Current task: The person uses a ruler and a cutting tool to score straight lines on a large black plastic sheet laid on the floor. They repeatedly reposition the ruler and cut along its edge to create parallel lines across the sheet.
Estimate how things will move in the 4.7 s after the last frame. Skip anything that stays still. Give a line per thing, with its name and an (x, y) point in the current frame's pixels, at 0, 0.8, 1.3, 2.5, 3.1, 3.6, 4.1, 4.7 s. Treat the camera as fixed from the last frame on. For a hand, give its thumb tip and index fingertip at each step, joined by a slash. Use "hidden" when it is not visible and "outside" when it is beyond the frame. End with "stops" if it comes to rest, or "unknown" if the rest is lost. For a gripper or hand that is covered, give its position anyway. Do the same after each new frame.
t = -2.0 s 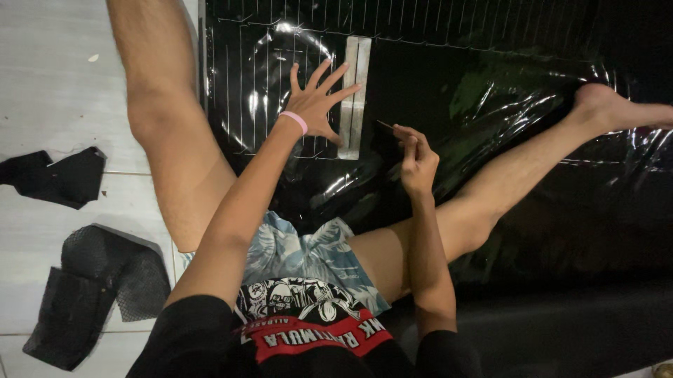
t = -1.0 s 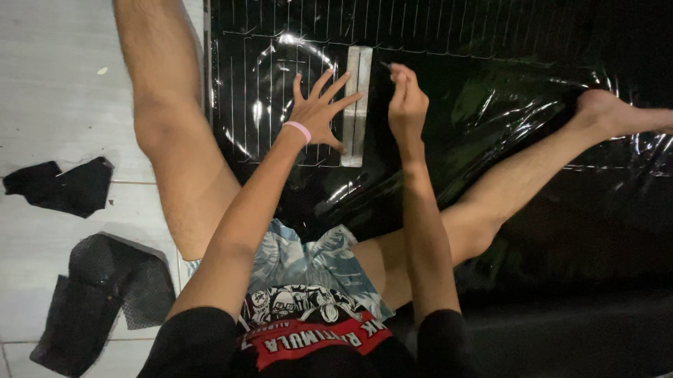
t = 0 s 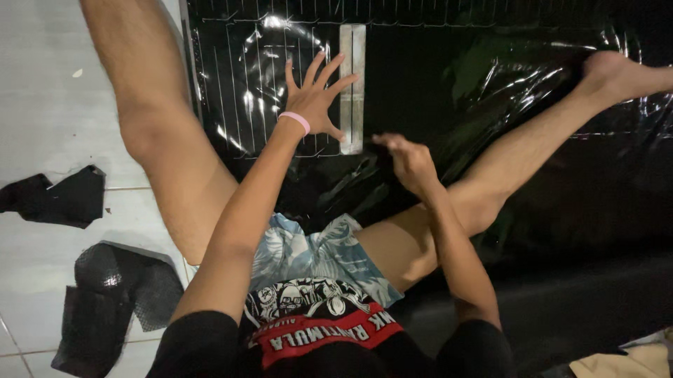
silver metal ruler: (352, 89) (370, 89) (373, 86) (374, 86) (376, 83) (379, 83) (379, 124) (389, 112)
thin scoring tool: (372, 140) (387, 129) (395, 129) (407, 107) (398, 128) (390, 145) hidden hidden
left hand: (341, 145)/(357, 77) (358, 146)/(373, 76) (359, 145)/(375, 74) (360, 142)/(376, 73) (362, 142)/(378, 70) (361, 138)/(376, 69) (357, 164)/(352, 90) (366, 144)/(372, 96)
right hand: (396, 148)/(381, 137) (406, 138)/(397, 129) (418, 137)/(407, 129) (426, 113)/(416, 106) (396, 127)/(388, 107) (401, 150)/(390, 143) (366, 163)/(366, 151) outside/(627, 81)

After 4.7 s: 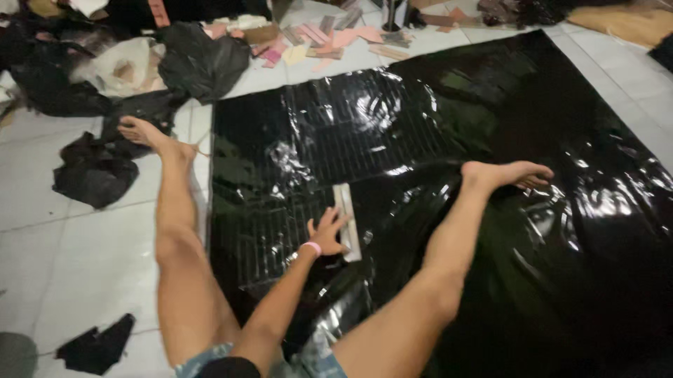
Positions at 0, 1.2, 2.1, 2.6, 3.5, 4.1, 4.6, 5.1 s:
silver metal ruler: (347, 222) (247, 139) (247, 139) (247, 139) (233, 128) (233, 132) (235, 131) (237, 141)
left hand: (347, 254)/(349, 216) (314, 251)/(307, 223) (302, 185)/(290, 163) (256, 212)/(247, 187) (239, 184)/(242, 134) (242, 190)/(246, 143) (242, 190)/(246, 142) (246, 199)/(257, 149)
right hand: (543, 151)/(538, 187) (518, 119)/(542, 159) (462, 240)/(474, 238) (262, 191)/(271, 177) (252, 197)/(268, 161) (255, 202)/(269, 167) (258, 203)/(270, 168) (305, 143)/(307, 141)

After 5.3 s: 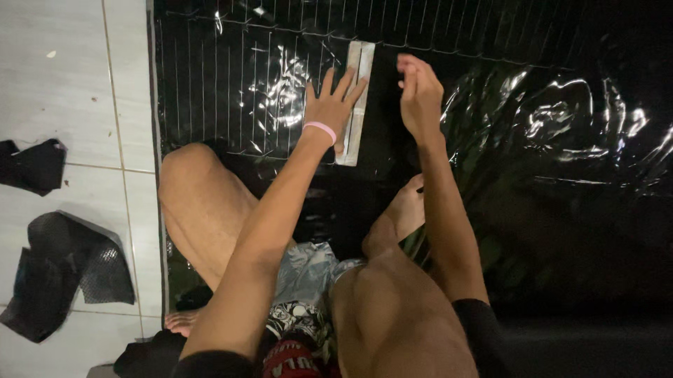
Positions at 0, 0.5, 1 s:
right hand: (412, 66)/(401, 63) (375, 159)/(364, 140) (360, 180)/(351, 173)

